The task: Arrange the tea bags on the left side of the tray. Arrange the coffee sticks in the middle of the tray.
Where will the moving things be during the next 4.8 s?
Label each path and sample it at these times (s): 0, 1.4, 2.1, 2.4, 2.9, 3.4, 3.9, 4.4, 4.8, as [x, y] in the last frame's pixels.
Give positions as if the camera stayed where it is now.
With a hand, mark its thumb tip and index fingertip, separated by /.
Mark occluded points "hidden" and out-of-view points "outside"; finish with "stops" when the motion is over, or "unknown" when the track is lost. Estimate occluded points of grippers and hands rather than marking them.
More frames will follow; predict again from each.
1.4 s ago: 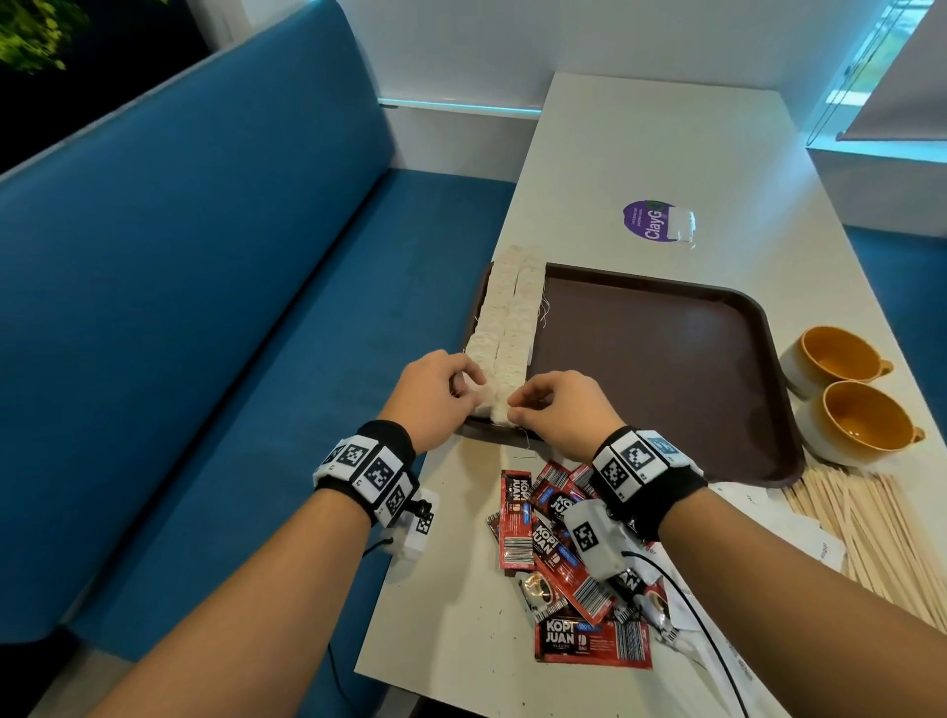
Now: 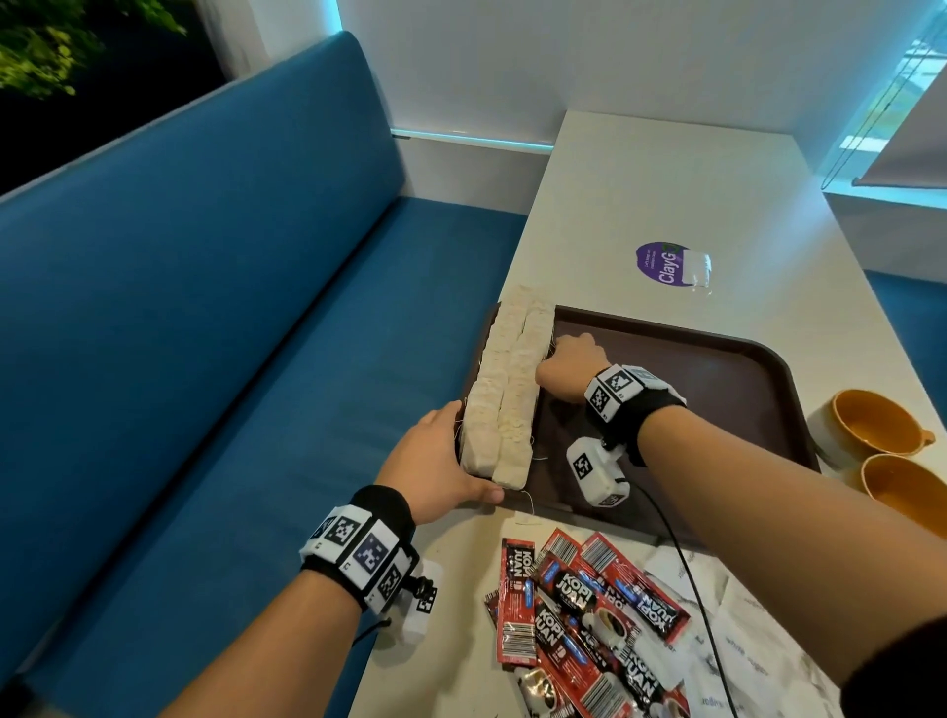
bunch of red coffee sticks: [580, 622] [580, 622] [565, 632] [564, 644] [601, 701] [549, 651] [496, 607] [572, 655] [550, 633]
small bunch of red coffee sticks: hidden hidden hidden hidden [718, 656] [703, 626] [690, 599] [707, 607] [610, 655]
left hand: [506, 496]/[481, 410] [503, 489]/[443, 391] [549, 631]/[513, 589] [545, 645]/[515, 580] [457, 627]/[469, 626] [524, 659]/[486, 624] [480, 632]/[495, 612] [585, 684]/[567, 645] [557, 680]/[531, 626]
right hand: [544, 368]/[556, 363] [622, 413]/[604, 388] [593, 602]/[596, 549] [605, 623]/[590, 585] [700, 681]/[706, 684] [545, 698]/[583, 640] [675, 640]/[679, 613] [670, 613]/[672, 609] [571, 702]/[598, 659]

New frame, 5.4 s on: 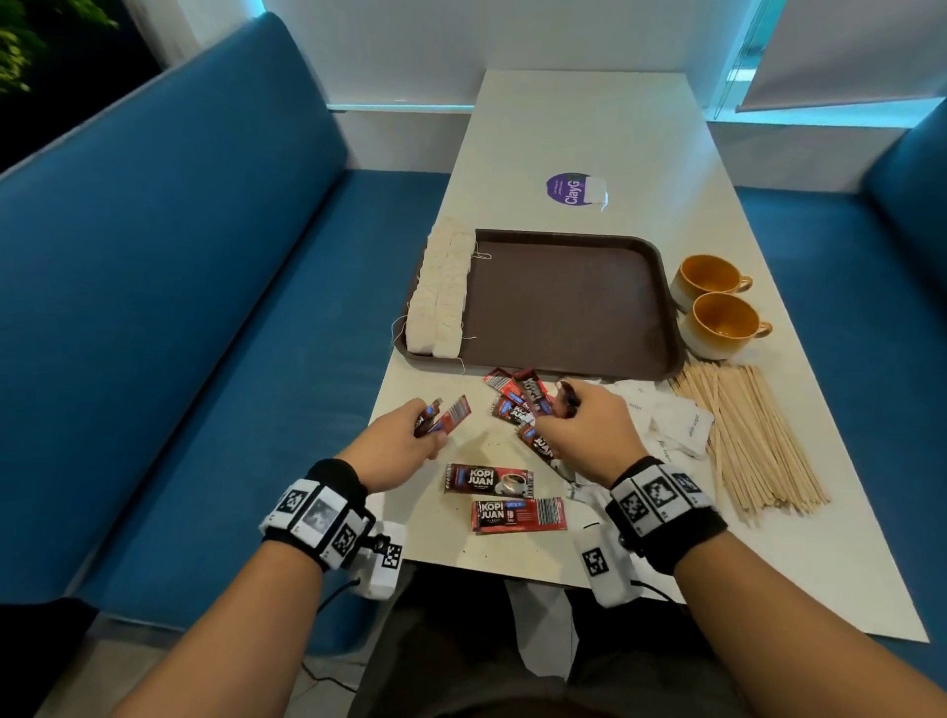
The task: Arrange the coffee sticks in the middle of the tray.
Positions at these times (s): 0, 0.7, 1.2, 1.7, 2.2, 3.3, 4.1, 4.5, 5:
bunch of red coffee sticks: [441, 417] [483, 456] [457, 437] [501, 494] [440, 453] [484, 408] [475, 417] [458, 397] [505, 428]
small bunch of red coffee sticks: [568, 398] [591, 412] [583, 442] [576, 442] [528, 446] [568, 425] [573, 361] [533, 385] [558, 382]
left hand: [446, 433]/[433, 435] [485, 477]/[483, 449] [449, 461]/[455, 455] [514, 519]/[508, 495] [445, 474]/[436, 471] [479, 429]/[485, 421] [481, 443]/[467, 430] [449, 424]/[457, 407] [506, 466]/[496, 448]
right hand: [544, 422]/[552, 425] [581, 446]/[566, 416] [571, 446]/[566, 460] [555, 461]/[558, 458] [517, 464]/[532, 450] [555, 438]/[567, 436] [562, 384]/[565, 379] [517, 413]/[540, 376] [546, 403]/[549, 400]

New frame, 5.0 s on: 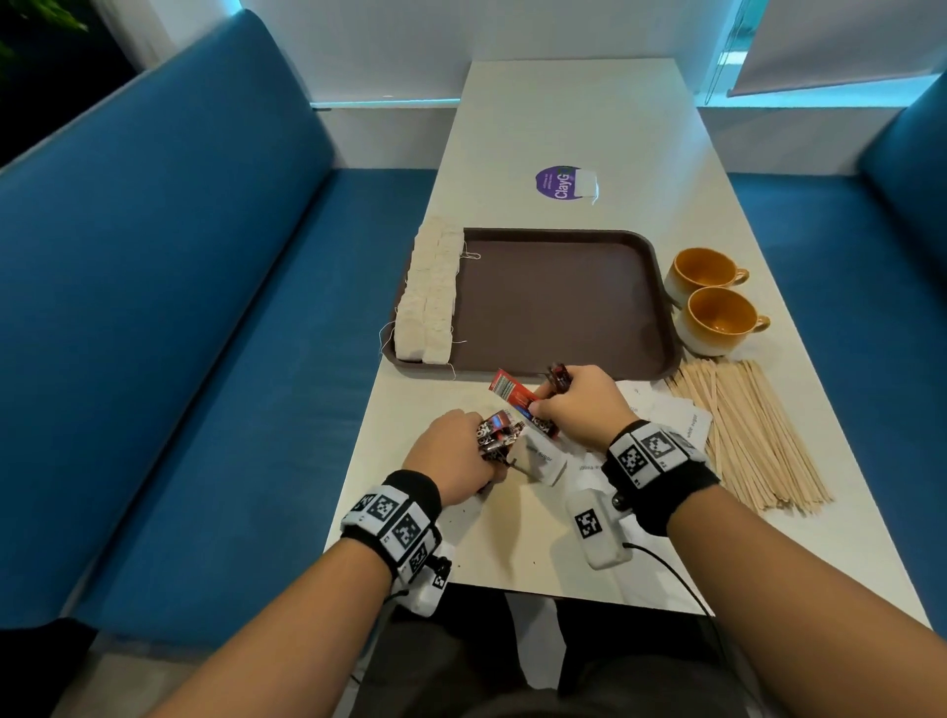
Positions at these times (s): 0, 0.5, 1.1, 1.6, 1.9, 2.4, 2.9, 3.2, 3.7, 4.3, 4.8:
bunch of red coffee sticks: [497, 435] [456, 411] [490, 410] [501, 421] [506, 436] [484, 421] [476, 420] [466, 425] [475, 447] [446, 415] [465, 394]
small bunch of red coffee sticks: [550, 386] [564, 412] [547, 399] hidden hidden hidden hidden hidden hidden hidden hidden
left hand: [500, 475]/[489, 456] [474, 427]/[473, 430] [545, 442]/[528, 409] [541, 448]/[545, 433] [542, 442]/[544, 441] [512, 399]/[525, 408] [506, 420]/[519, 402] [496, 429]/[503, 410] [516, 449]/[512, 431] [486, 401]/[493, 404] [518, 403]/[501, 386]
right hand: [539, 408]/[542, 406] [565, 418]/[547, 412] [517, 397]/[524, 343] [487, 361]/[488, 377] [487, 361]/[467, 379] [481, 525]/[468, 336] [476, 488]/[482, 334] [499, 429]/[510, 405] [509, 429]/[518, 398] [554, 447]/[556, 443] [522, 448]/[528, 398]

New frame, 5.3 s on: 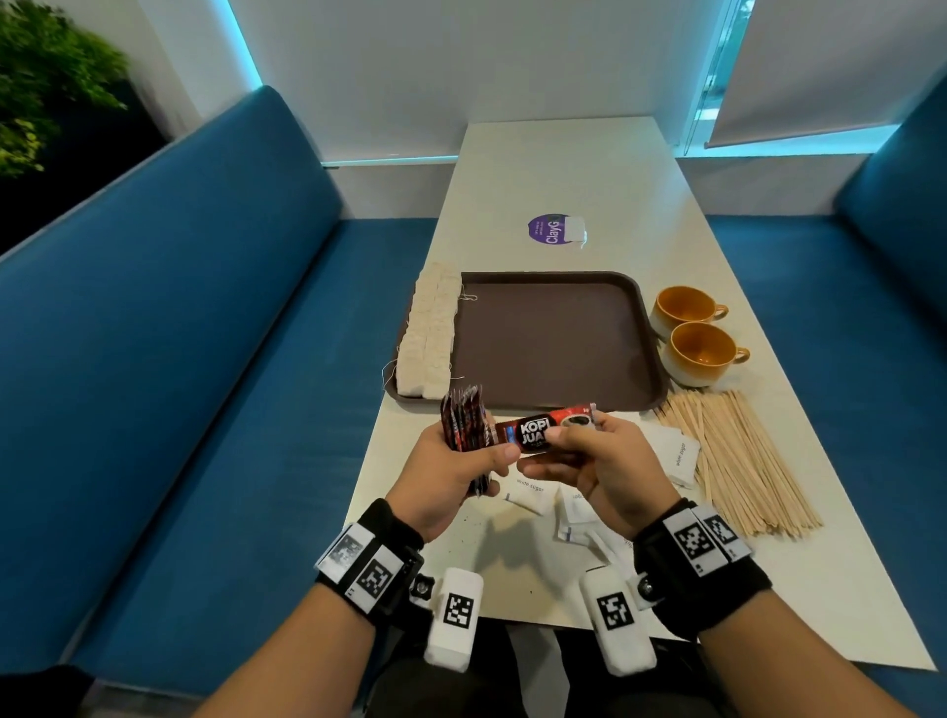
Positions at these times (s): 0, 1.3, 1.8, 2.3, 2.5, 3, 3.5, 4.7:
bunch of red coffee sticks: [468, 429] [436, 456] [435, 457] [434, 458] [428, 453] [433, 447] [420, 444] [417, 446]
red Kopi Juan coffee stick: [543, 429] [491, 282] stops
red Kopi Juan coffee stick: hidden hidden hidden hidden hidden hidden [468, 430] [502, 306]
left hand: [516, 454]/[499, 431] [458, 459]/[453, 453] [458, 456]/[456, 455] [457, 461]/[454, 454] [455, 448]/[450, 445] [455, 451]/[462, 452] [453, 448]/[459, 447] [448, 437]/[452, 437]
right hand: [548, 440]/[539, 435] [502, 285]/[515, 285] [491, 280]/[514, 272] [495, 277]/[521, 267] [499, 262]/[521, 259] [473, 382]/[478, 376] [468, 453]/[478, 445] [526, 314]/[526, 306]

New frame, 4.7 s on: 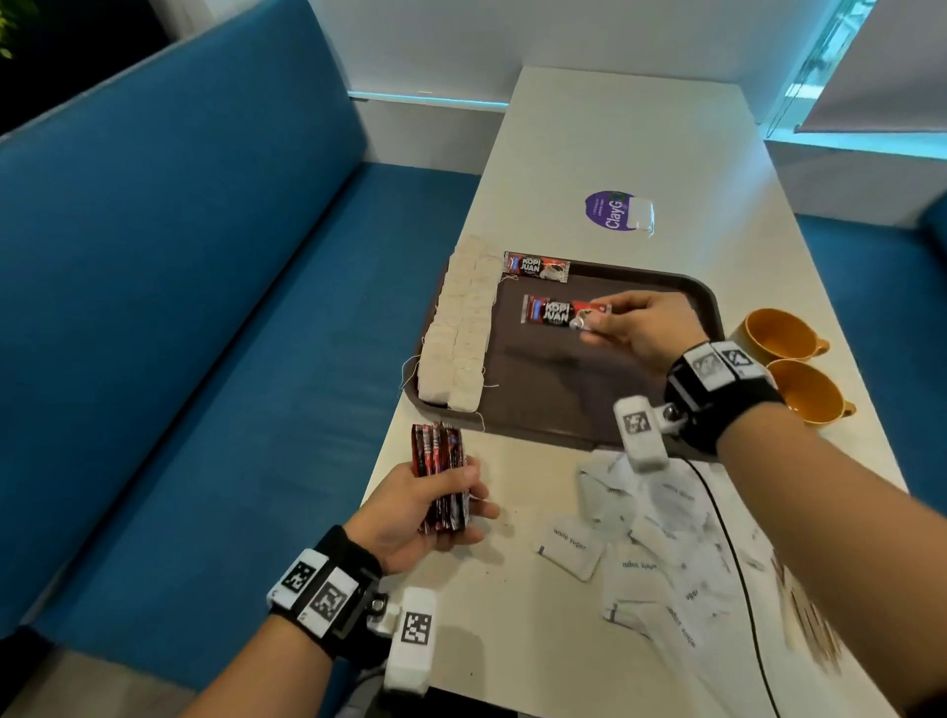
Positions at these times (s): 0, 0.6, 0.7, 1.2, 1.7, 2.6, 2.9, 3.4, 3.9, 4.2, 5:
red Kopi Juan coffee stick: [564, 312] [537, 274] stops
red Kopi Juan coffee stick: hidden hidden hidden hidden hidden [490, 460] [510, 460] [511, 479] [523, 463] [539, 414] [533, 281]
left hand: [480, 472]/[482, 467] [484, 476]/[482, 471] [483, 476]/[482, 472] [486, 475]/[482, 473] [483, 477]/[481, 467] [494, 499]/[494, 484] [485, 468]/[490, 489] [480, 494]/[485, 492] [492, 501]/[492, 492] [476, 470]/[490, 471] [482, 476]/[491, 476]
right hand: [589, 324]/[590, 313] [554, 279]/[566, 280] [550, 280]/[565, 280] [545, 273]/[567, 282] [562, 255]/[581, 276] [494, 513]/[506, 493] [511, 499]/[519, 497] [547, 491]/[534, 481] [559, 475]/[550, 462] [578, 420]/[570, 416] [555, 279]/[564, 281]

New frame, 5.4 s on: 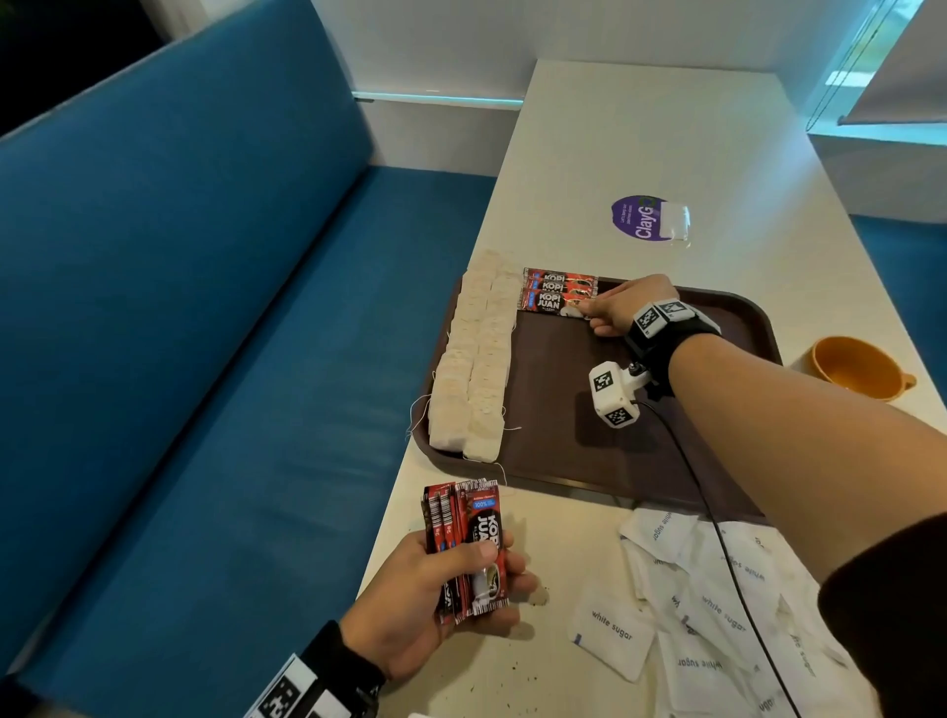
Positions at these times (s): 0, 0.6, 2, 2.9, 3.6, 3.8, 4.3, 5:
red Kopi Juan coffee stick: hidden hidden [615, 599] [564, 556] [570, 310] [561, 315] [555, 316] [565, 344]
left hand: [504, 554]/[514, 547] [508, 577]/[510, 554] [502, 557]/[511, 548] [518, 575]/[513, 564] [502, 560]/[503, 554] [504, 558]/[505, 554] [501, 556]/[503, 549] [499, 575]/[506, 553]
right hand: [576, 301]/[591, 307] [590, 292]/[606, 303] [587, 560]/[590, 554] [607, 542]/[602, 535] [596, 321]/[599, 320] [587, 319]/[594, 318] [572, 314]/[592, 320] [581, 452]/[581, 452]

